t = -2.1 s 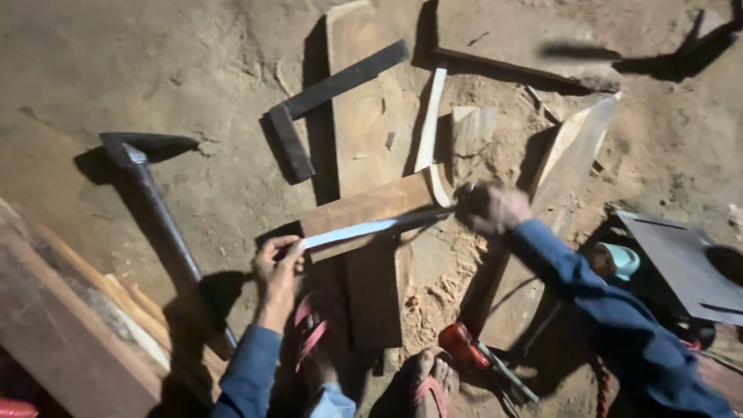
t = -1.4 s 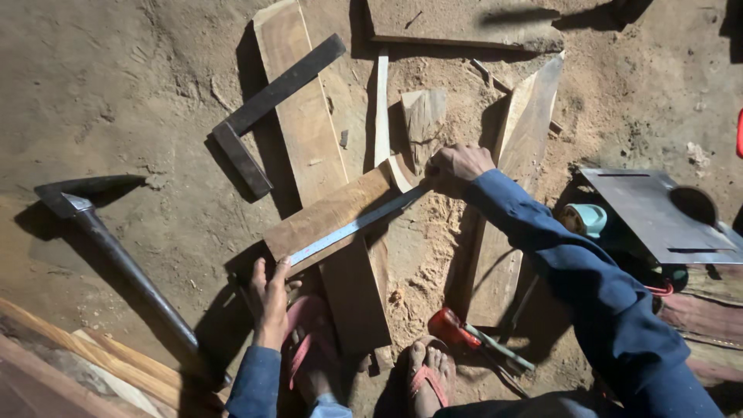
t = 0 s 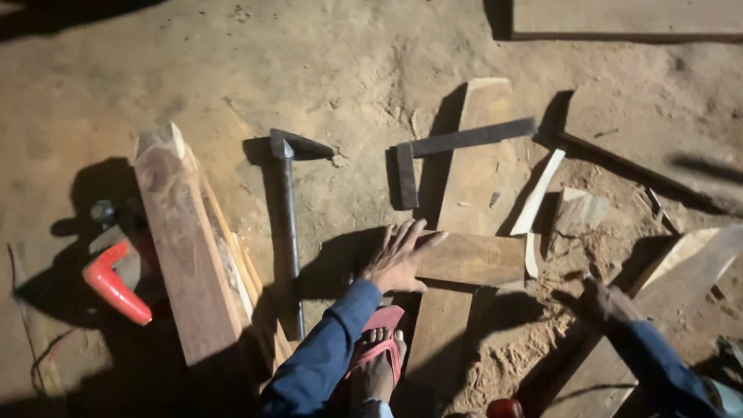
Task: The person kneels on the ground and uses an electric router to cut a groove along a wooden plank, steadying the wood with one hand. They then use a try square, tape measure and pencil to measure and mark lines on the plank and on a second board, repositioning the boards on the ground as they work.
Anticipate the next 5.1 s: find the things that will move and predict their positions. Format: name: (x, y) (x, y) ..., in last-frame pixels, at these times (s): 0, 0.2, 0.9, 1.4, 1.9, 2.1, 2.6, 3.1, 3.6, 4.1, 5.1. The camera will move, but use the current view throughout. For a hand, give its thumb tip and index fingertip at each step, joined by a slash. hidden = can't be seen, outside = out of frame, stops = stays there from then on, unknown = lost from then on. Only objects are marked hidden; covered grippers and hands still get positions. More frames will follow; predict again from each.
tape measure: (590, 296) (573, 306) (558, 292) (552, 298) (553, 286) (554, 303) (550, 337) (547, 331) (546, 326) (549, 334) (549, 353)
short wooden block with a pale edge: (467, 259) (468, 258) (345, 198) (348, 185) stops
long reddish-brown plank: (186, 261) (186, 261) (186, 261) (188, 260) (283, 217) (355, 222) (486, 215) (487, 218) (491, 178) (486, 181) (448, 195)
left hand: (424, 289)/(442, 229) (430, 286)/(443, 232) (345, 250)/(328, 222) (241, 271)/(161, 258) (304, 267)/(268, 217) (372, 258)/(379, 212) (479, 252)/(504, 204) (407, 234)/(427, 198) (406, 188)/(417, 159) (422, 236)/(443, 209) (402, 189)/(385, 192)
right hand: (551, 294)/(565, 277) (555, 298)/(562, 284) (548, 292)/(546, 277) (537, 300)/(540, 286) (543, 276)/(538, 270) (547, 277)/(533, 276) (544, 306)/(527, 305) (548, 300)/(533, 294) (540, 296)/(525, 293) (540, 305)/(527, 303) (541, 329)/(533, 324)

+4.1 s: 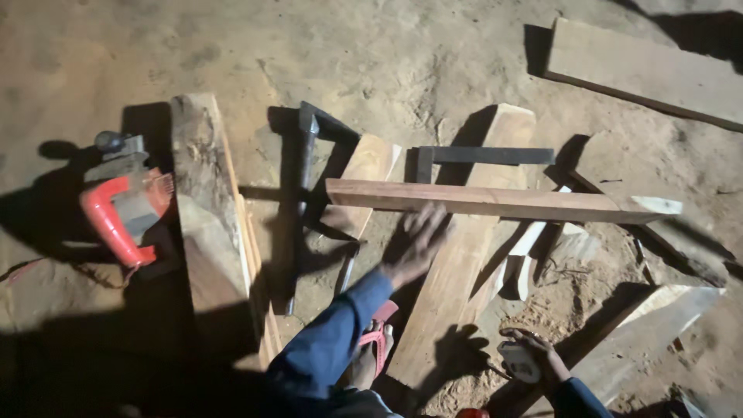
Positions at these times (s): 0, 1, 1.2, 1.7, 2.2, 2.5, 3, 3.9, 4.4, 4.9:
tape measure: (520, 360) (518, 378) (517, 377) (514, 395) (568, 386) (615, 401) (510, 387) (493, 363) (462, 346) (536, 341)
long reddish-brown plank: (499, 202) (456, 209) (455, 235) (458, 244) (455, 243) (460, 243) (487, 266) (504, 270) stops
grey pen: (347, 272) (347, 272) (347, 272) (347, 272) (347, 272) (347, 272) (346, 273) (345, 274) (443, 309) (360, 162)
rough board with a pointed pale end: (633, 348) (633, 348) (633, 348) (633, 348) (629, 376) (658, 397) (642, 395) stops
left hand: (426, 242)/(454, 219) (416, 193)/(397, 193) (418, 206)/(398, 205) (437, 272)/(467, 227) (430, 268)/(462, 226) (435, 270)/(463, 227) (462, 285)/(491, 245) (338, 289)/(334, 285) (438, 338)/(436, 339) (361, 182)/(356, 187)
right hand: (518, 331)/(505, 327) (515, 353)/(507, 348) (506, 372)/(508, 365) (496, 398)/(506, 388) (567, 393)/(565, 370) (593, 399)/(599, 370) (504, 368)/(503, 350) (494, 344)/(483, 330) (459, 347)/(465, 303) (507, 334)/(509, 330)

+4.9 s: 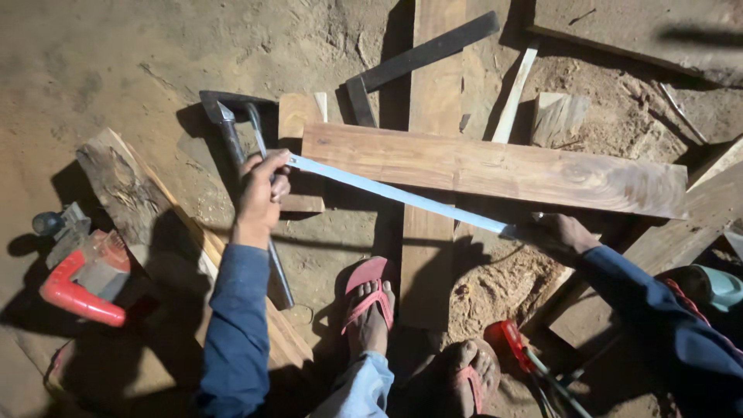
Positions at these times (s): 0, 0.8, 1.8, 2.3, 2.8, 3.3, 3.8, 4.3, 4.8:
tape measure: (536, 233) (545, 226) (563, 226) (572, 246) (591, 252) (597, 259) (596, 268) stops
long reddish-brown plank: (490, 170) (488, 189) (579, 179) stops
grey pen: (259, 137) (290, 197) (376, 183) (302, 210) (347, 221) (384, 230) (396, 234) stops
left hand: (290, 150)/(289, 157) (310, 200)/(297, 196) (385, 193)/(380, 186) (329, 212)/(323, 200) (367, 230)/(359, 226) (400, 247)/(388, 240) (410, 256)/(388, 245) stops
right hand: (512, 233)/(516, 226) (524, 227)/(534, 224) (541, 223)/(549, 220) (554, 245)/(561, 245) (573, 246)/(574, 242) (575, 250)/(580, 242) (566, 260)/(573, 262) (564, 273)/(570, 270) (564, 271)/(574, 269)

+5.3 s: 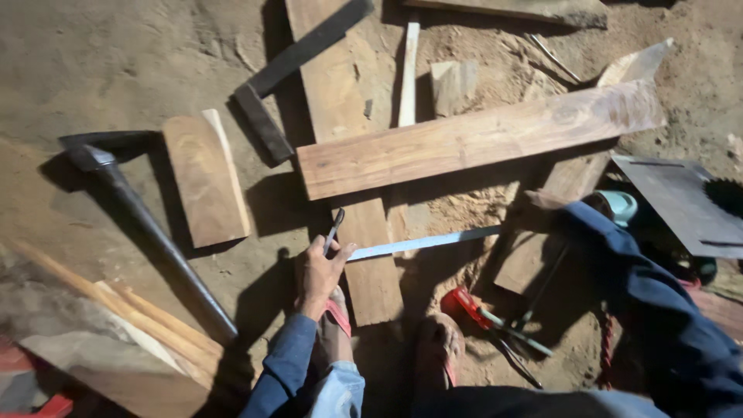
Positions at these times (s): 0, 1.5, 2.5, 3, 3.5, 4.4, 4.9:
tape measure: (520, 217) (505, 159) (498, 154) stops
grey pen: (333, 231) (182, 195) (167, 207) (247, 198) (295, 190) stops
left hand: (352, 246)/(335, 252) (219, 185)/(211, 187) (197, 191)/(189, 194) (262, 199)/(256, 198) (308, 201)/(293, 185) (307, 197)/(299, 191) (306, 197)/(298, 188)
right hand: (493, 222)/(497, 219) (501, 165)/(499, 159) (500, 164)/(494, 160) (493, 162)/(493, 160) (496, 162)/(489, 154) (491, 164)/(488, 160) (490, 162)/(490, 157)

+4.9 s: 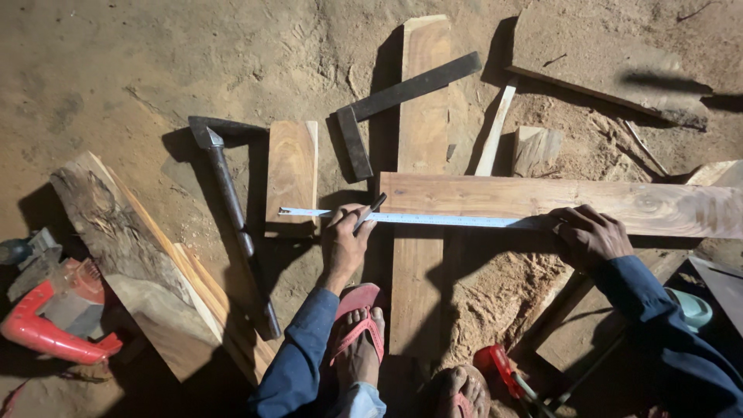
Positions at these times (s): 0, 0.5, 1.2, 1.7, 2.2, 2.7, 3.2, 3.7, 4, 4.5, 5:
tape measure: (562, 229) (562, 229) (561, 229) (563, 229) (567, 228) (567, 229) (566, 231) (566, 239) (528, 251) (523, 239) (517, 237)
grey pen: (368, 212) (373, 214) (372, 215) (370, 213) (377, 214) (376, 214) (376, 216) (374, 221) (424, 244) (328, 223) (327, 226)
left hand: (372, 220)/(367, 210) (379, 223)/(372, 209) (375, 223)/(371, 210) (374, 224)/(368, 210) (378, 223)/(376, 211) (375, 222)/(373, 210) (376, 223)/(373, 212) (381, 234)/(376, 218) (427, 249)/(425, 234) (347, 224)/(353, 216) (330, 211)/(355, 213)
right hand: (555, 233)/(556, 229) (557, 233)/(552, 225) (556, 237)/(552, 229) (554, 235)/(555, 229) (562, 241)/(556, 226) (556, 237)/(553, 230) (560, 237)/(560, 235) (556, 245)/(552, 239) (540, 254)/(515, 249) (523, 246)/(520, 240) (519, 250)/(511, 241)

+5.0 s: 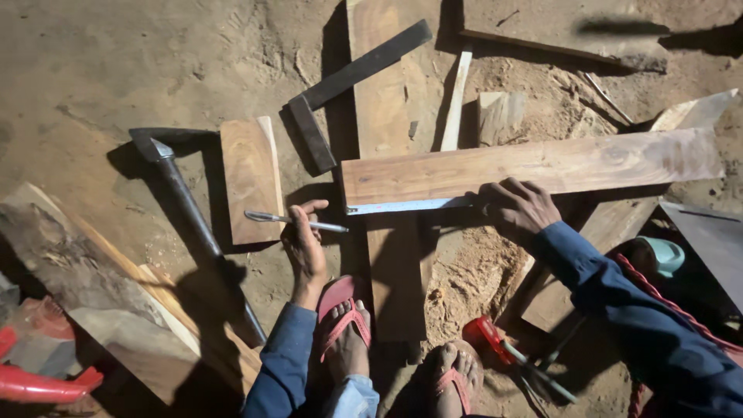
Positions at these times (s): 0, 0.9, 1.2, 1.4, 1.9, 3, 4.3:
tape measure: (490, 204) (489, 205) (489, 204) (488, 204) (488, 204) (447, 223) (539, 201)
grey pen: (296, 222) (351, 198) (352, 202) (351, 202) (350, 201) (377, 249) (335, 232)
left hand: (296, 207)/(324, 205) (378, 205)/(377, 199) (379, 205)/(379, 201) (380, 204)/(379, 200) (379, 204)/(378, 201) (385, 233)/(389, 218) (352, 224)/(351, 205)
right hand: (494, 217)/(485, 209) (488, 218)/(473, 203) (485, 215)/(472, 203) (483, 213)/(466, 199) (485, 216)/(473, 206) (451, 236)/(442, 227) (545, 220)/(535, 209)

